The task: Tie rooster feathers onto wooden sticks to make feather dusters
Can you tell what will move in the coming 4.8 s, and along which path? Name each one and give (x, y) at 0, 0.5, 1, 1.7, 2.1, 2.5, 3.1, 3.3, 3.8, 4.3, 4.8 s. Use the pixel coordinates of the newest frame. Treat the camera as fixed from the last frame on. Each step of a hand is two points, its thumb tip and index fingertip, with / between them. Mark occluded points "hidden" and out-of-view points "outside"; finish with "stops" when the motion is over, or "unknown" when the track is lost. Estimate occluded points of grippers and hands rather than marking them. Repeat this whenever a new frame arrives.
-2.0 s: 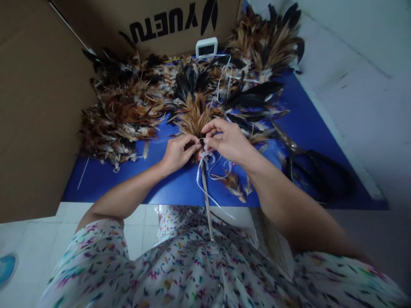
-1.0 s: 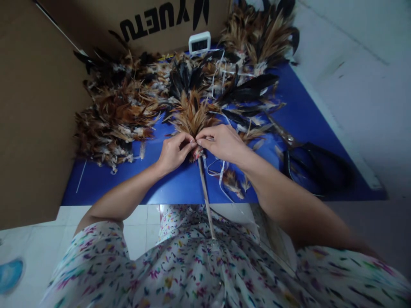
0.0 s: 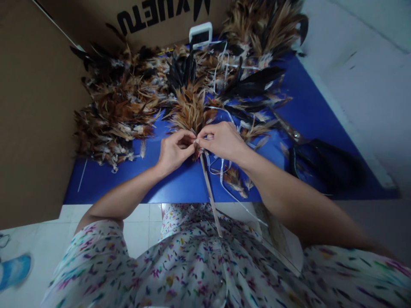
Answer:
left hand: (199, 144)/(194, 140) (196, 143)/(193, 142) (193, 143)/(195, 142) (191, 142)/(192, 144) (192, 142)/(192, 145) (191, 142)/(192, 145) (194, 141)/(191, 143) (195, 141)/(188, 142) (193, 144)/(191, 145) (190, 145)/(190, 145) (188, 147)/(188, 146)

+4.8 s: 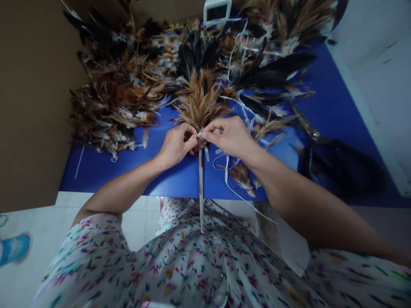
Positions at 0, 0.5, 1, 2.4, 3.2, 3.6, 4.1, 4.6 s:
brown and black feather duster: (200, 102) (199, 103) (200, 102) (202, 104) (203, 87) (177, 41) (138, 4) outside
white string: (227, 166) (229, 166) (230, 166) (230, 168) (227, 166) (218, 146) (201, 124) (200, 100)
left hand: (195, 139)/(195, 138) (196, 140)/(194, 139) (194, 140)/(193, 139) (199, 134)/(196, 138) (197, 126)/(184, 123) (174, 108)/(156, 102) (157, 74)/(144, 76) (150, 29)/(136, 39)
right hand: (205, 134)/(202, 135) (209, 135)/(205, 137) (211, 136)/(207, 137) (202, 135)/(205, 137) (195, 130)/(200, 133) (215, 102)/(207, 115) (252, 79)/(272, 92) (241, 92)/(265, 101)

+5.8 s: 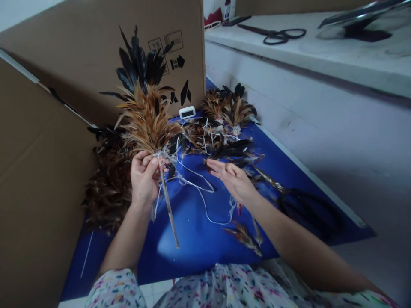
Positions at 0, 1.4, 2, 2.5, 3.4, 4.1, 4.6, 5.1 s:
brown and black feather duster: (148, 124) (183, 136) (191, 143) (185, 139) (157, 127) (158, 126) (157, 126) (151, 120)
large black-handled scissors: (289, 195) (289, 195) (289, 195) (289, 195) hidden (294, 203) (259, 222) (217, 237)
white string: (191, 182) (205, 192) (207, 200) (207, 194) (195, 194) (201, 198) (199, 200) (210, 205)
left hand: (158, 158)/(147, 155) (185, 169)/(173, 163) (191, 174)/(180, 166) (187, 172)/(179, 166) (167, 164)/(157, 157) (169, 165)/(159, 158) (168, 167)/(157, 159) (165, 173)/(151, 161)
right hand: (220, 170)/(232, 177) (225, 175)/(213, 159) (199, 184)/(194, 169) (222, 182)/(216, 174) unknown

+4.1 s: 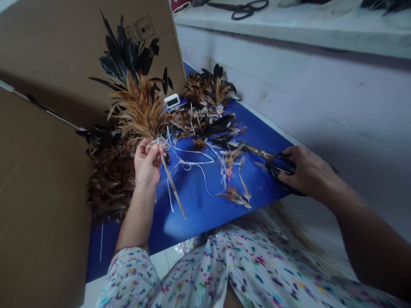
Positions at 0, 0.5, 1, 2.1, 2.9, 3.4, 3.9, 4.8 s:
brown and black feather duster: (143, 111) (141, 111) (134, 103) (142, 102) (141, 109) (142, 109) (135, 110) (129, 105)
large black-handled scissors: (275, 163) (240, 176) (207, 193) (195, 180) (194, 181) (193, 181) (199, 184) (248, 154)
left hand: (159, 145)/(150, 143) (158, 146)/(149, 143) (155, 149)/(143, 144) (161, 150)/(145, 145) (164, 149)/(148, 147) (164, 150)/(148, 147) (160, 148)/(144, 147) (148, 150)/(135, 144)
right hand: (280, 171)/(282, 153) (244, 182)/(229, 171) (212, 194)/(194, 193) (192, 177)/(181, 182) (191, 179)/(185, 186) (189, 178)/(190, 188) (196, 184)/(186, 186) (252, 161)/(248, 146)

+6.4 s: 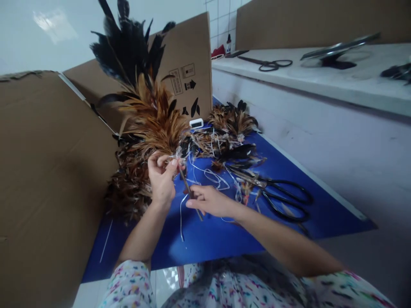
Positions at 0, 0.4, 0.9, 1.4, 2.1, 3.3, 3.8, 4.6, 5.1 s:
brown and black feather duster: (154, 120) (202, 119) (269, 122) (268, 130) (253, 137) (197, 155) (178, 157) (164, 157) (175, 159)
white string: (207, 176) (207, 176) (207, 176) (221, 171) (210, 150) (214, 176) stops
left hand: (179, 160)/(161, 156) (183, 163)/(185, 160) (226, 261)/(242, 241) (218, 196)/(230, 188) (198, 161)/(201, 156) (196, 170)/(212, 177) (188, 170)/(191, 178) (169, 172)/(179, 173) (182, 174)/(188, 176)
right hand: (186, 202)/(188, 201) (207, 205)/(204, 205) (263, 219)/(254, 217) (267, 225)/(259, 225) (267, 231)/(258, 231) (215, 229)/(211, 228) (207, 205)/(203, 203) (195, 175)/(195, 172) (205, 184)/(204, 185)

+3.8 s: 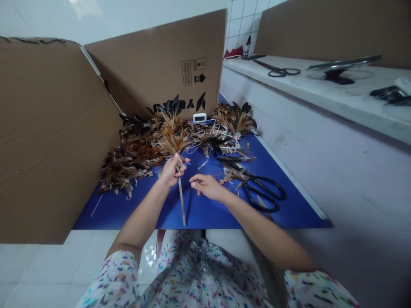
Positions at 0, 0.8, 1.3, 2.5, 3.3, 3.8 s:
brown and black feather duster: (173, 139) (162, 138) (171, 141) (183, 139) (186, 107) (193, 115)
left hand: (181, 152)/(182, 159) (164, 152)/(173, 154) (175, 155)/(180, 159) (186, 166)/(188, 159) (197, 145)/(191, 139) (199, 150)/(196, 142)
right hand: (191, 185)/(189, 184) (188, 161)/(189, 160) (194, 170)/(194, 171) unknown

